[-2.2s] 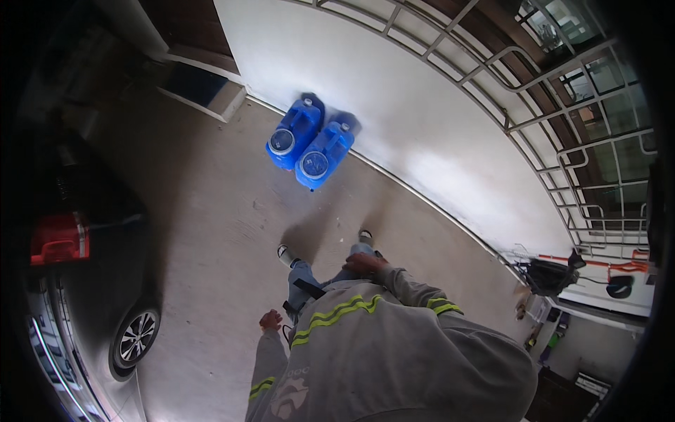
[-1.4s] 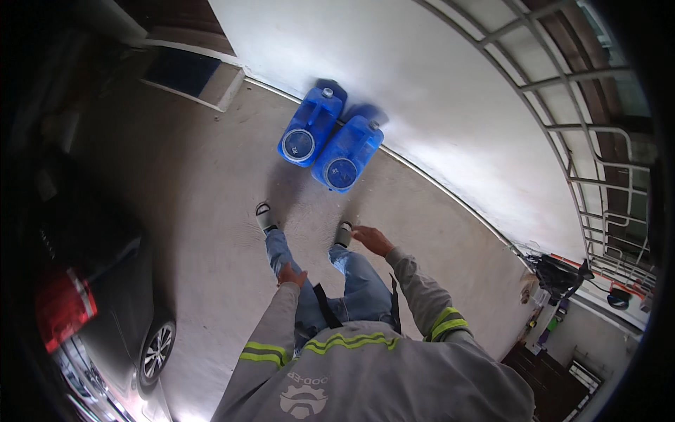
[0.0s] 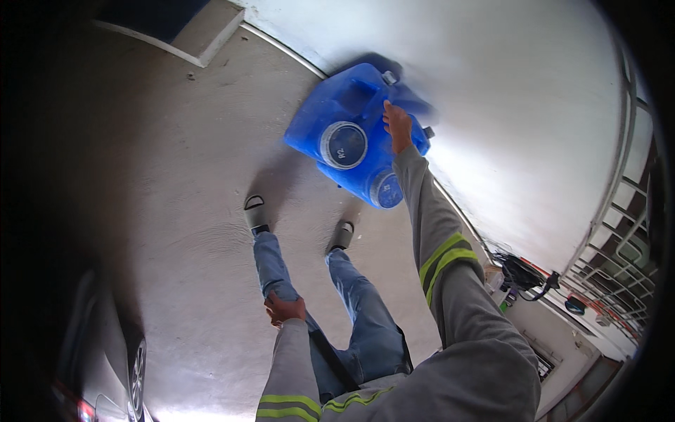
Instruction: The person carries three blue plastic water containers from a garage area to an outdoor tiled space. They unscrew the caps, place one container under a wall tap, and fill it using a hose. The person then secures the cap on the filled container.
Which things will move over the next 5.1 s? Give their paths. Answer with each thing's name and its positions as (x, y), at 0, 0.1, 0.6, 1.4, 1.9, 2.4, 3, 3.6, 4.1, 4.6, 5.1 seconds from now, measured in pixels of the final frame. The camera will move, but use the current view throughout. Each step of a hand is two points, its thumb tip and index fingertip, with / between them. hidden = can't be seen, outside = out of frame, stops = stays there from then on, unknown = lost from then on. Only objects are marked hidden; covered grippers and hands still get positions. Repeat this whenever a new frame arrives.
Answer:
blue plastic water container: (340, 114) (337, 113) (310, 170) (375, 267) (384, 221) (403, 223) stops
round dark blue cap marked R2: (344, 145) (343, 145) (325, 228) (371, 308) (387, 255) (400, 261) stops
left hand: (297, 301)/(270, 292) (296, 301)/(269, 293) (287, 297)/(258, 287) (282, 307)/(254, 294) (284, 309)/(248, 306) (190, 255)/(188, 266) (110, 181)/(116, 191) unknown
right hand: (384, 103)/(383, 109) (376, 92)/(368, 100) (350, 161)/(336, 175) (400, 261)/(386, 272) (417, 216)/(409, 213) (343, 240)/(339, 244) (180, 20)/(168, 27) unknown

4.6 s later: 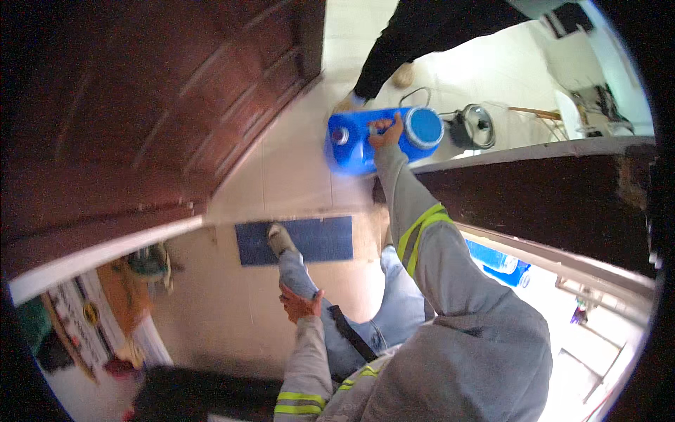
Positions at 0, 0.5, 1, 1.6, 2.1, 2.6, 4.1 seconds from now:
blue plastic water container with taped handle: (382, 138) (356, 176) (357, 249) (393, 289) (413, 308) (440, 313) (451, 312)
round teal cap with white rim: (424, 127) (390, 138) (357, 216) (379, 281) (401, 314) (437, 309) (457, 316)
left hand: (318, 294)/(283, 287) (300, 278)/(269, 273) (307, 277)/(285, 281) (373, 327)/(358, 326) (409, 359)/(401, 356) (426, 358)/(412, 355) (433, 352)/(412, 347)
right hand: (395, 114)/(389, 120) (366, 157)/(367, 161) (358, 250)/(356, 256) (390, 287)/(384, 291) (410, 322)/(413, 317) (437, 321)/(440, 318) (461, 324)/(460, 316)

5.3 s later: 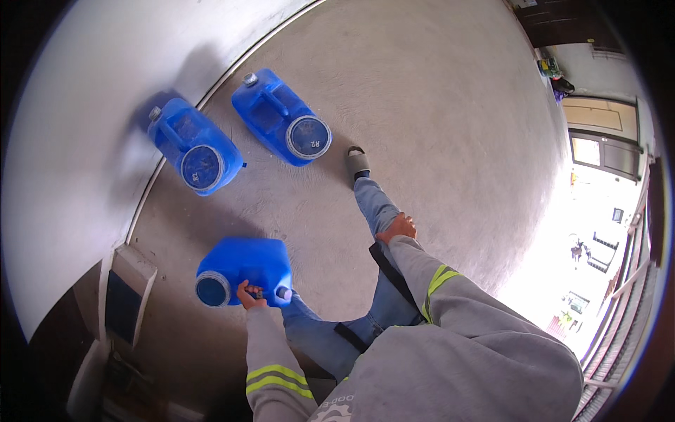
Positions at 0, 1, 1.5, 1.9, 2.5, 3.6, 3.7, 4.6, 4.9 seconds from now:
blue plastic water container with taped handle: (245, 272) (300, 232) stops
round teal cap with white rim: (212, 289) (273, 243) (278, 237) stops
left hand: (243, 277)/(243, 286) (301, 250)/(300, 258) (346, 277)/(336, 282) (406, 255)/(395, 257) (426, 225)/(415, 229) (422, 172)/(420, 172) (420, 167)/(420, 167) (397, 116)/(398, 158) (399, 118)/(398, 149)
right hand: (379, 235)/(404, 216) (382, 238)/(405, 222) (401, 219)/(414, 196) (411, 211)/(421, 184) (407, 127)/(396, 109) (337, 57)/(334, 54) (325, 57)/(329, 59) (217, 89)/(205, 85) (192, 126)/(171, 136)

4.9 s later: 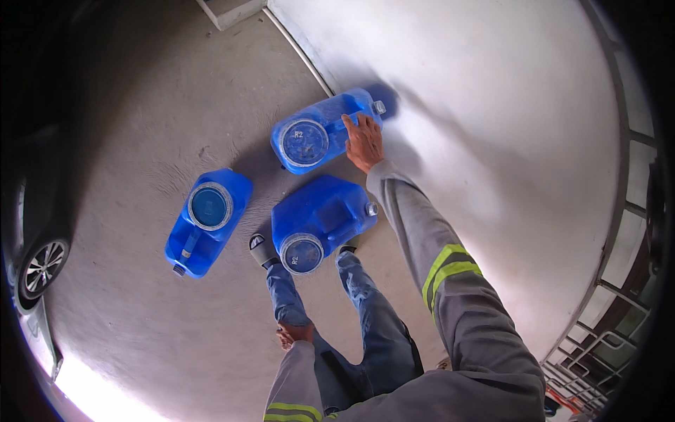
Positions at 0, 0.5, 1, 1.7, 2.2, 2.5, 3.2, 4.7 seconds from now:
blue plastic water container: (322, 219) (322, 219) (322, 219) (322, 219) (310, 225) (310, 226) (302, 224) (308, 219)
left hand: (309, 327)/(278, 323) (315, 330)/(286, 326) (296, 309)/(262, 293) (305, 295)/(271, 290) (326, 349)/(307, 348) (321, 350)/(305, 350) (318, 279)/(278, 258) (311, 264)/(275, 237)
right hand: (348, 139)/(349, 116) (350, 127)/(342, 107) (354, 315)/(369, 305) (373, 312)/(380, 292) (299, 266)/(317, 224) (304, 264)/(314, 227) (300, 261)/(303, 223) (295, 269)/(285, 229)

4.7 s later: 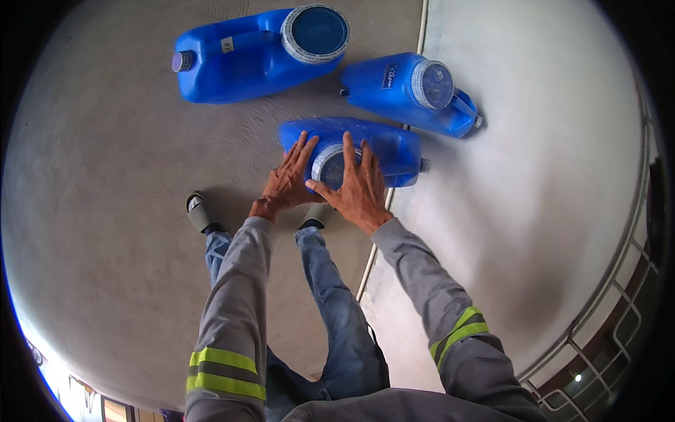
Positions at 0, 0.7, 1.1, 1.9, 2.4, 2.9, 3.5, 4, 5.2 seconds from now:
round dark blue cap marked R2: (337, 169) (336, 175) (396, 156) (443, 81) stops
round teal cap with white rim: (316, 33) (316, 33) (316, 33) (316, 33) (316, 33) (310, 40) (305, 32) (303, 30) (309, 40)
right hand: (314, 188)/(349, 136) (322, 196)/(323, 145) (375, 182)/(414, 123) (417, 92)/(430, 98) (396, 221)/(424, 207) (290, 310)/(314, 298) (181, 303)/(217, 294) (186, 292)/(219, 288) (154, 262)/(184, 261)

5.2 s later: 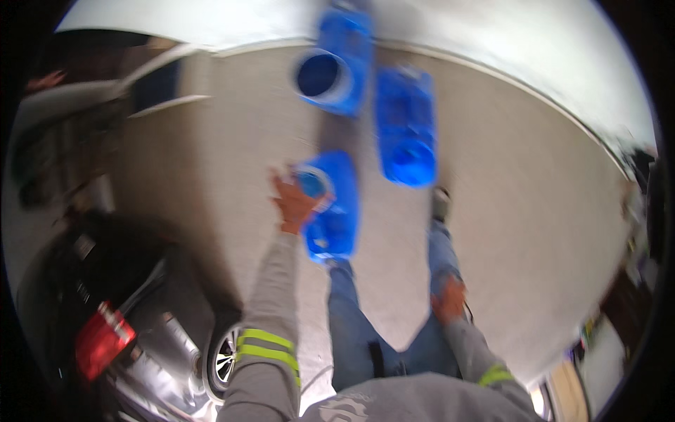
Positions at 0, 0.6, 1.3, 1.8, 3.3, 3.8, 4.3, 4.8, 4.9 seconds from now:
left hand: (331, 197)/(287, 164) (396, 255)/(373, 233) (343, 316)/(334, 309) (323, 308)/(313, 299) (301, 288)/(296, 280) (307, 327)/(311, 319) (272, 300)/(262, 290) (328, 212)/(314, 163) (324, 213)/(322, 166)
right hand: (438, 299)/(449, 278) (426, 256)/(442, 243) (504, 131)/(467, 128) (485, 185)/(450, 187) (443, 247)/(452, 244) (414, 294)/(430, 291) (378, 305)/(393, 304) (355, 303)/(387, 304) (350, 306)/(381, 309)

